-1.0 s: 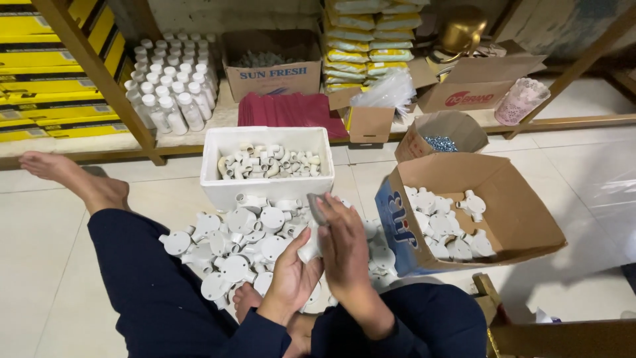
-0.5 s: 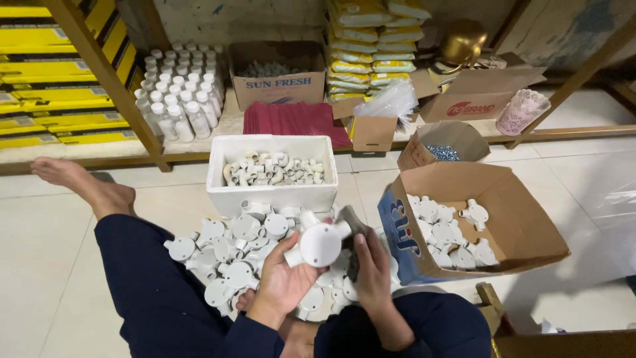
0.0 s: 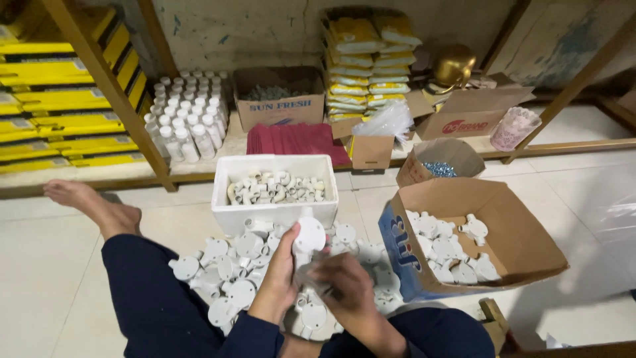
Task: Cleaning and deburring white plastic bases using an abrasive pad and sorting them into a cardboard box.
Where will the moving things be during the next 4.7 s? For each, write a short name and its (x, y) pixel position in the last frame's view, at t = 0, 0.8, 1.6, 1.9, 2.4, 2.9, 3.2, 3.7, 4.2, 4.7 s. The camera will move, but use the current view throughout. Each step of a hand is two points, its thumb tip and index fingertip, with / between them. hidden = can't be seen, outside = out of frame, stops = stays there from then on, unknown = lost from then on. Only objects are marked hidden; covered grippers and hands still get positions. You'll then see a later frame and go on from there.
gray abrasive pad: (316, 271) (344, 214) (447, 225) (399, 237) (297, 223) (337, 239) (333, 260) (332, 250) (331, 238) (416, 242)
round white plastic base: (309, 236) (320, 232) (422, 218) hidden hidden hidden hidden hidden hidden hidden
round white plastic base: hidden hidden hidden hidden (301, 261) (300, 237) (314, 237) (302, 242) (310, 260) (386, 226)
left hand: (300, 225)/(322, 233) (304, 216)/(324, 209) (291, 278)/(288, 259) (279, 276)/(276, 256) (299, 248)/(303, 237) (279, 232)/(295, 221) (289, 231)/(310, 220) (285, 233)/(302, 220) (286, 242)/(310, 232) (288, 252)/(293, 269)
right hand: (318, 275)/(313, 268) (349, 230)/(340, 219) (427, 222)/(450, 220) (386, 233)/(389, 233) (307, 237)/(296, 219) (325, 262)/(323, 251) (329, 250)/(328, 254) (320, 265)/(323, 250) (341, 240)/(336, 253) (394, 238)/(406, 228)

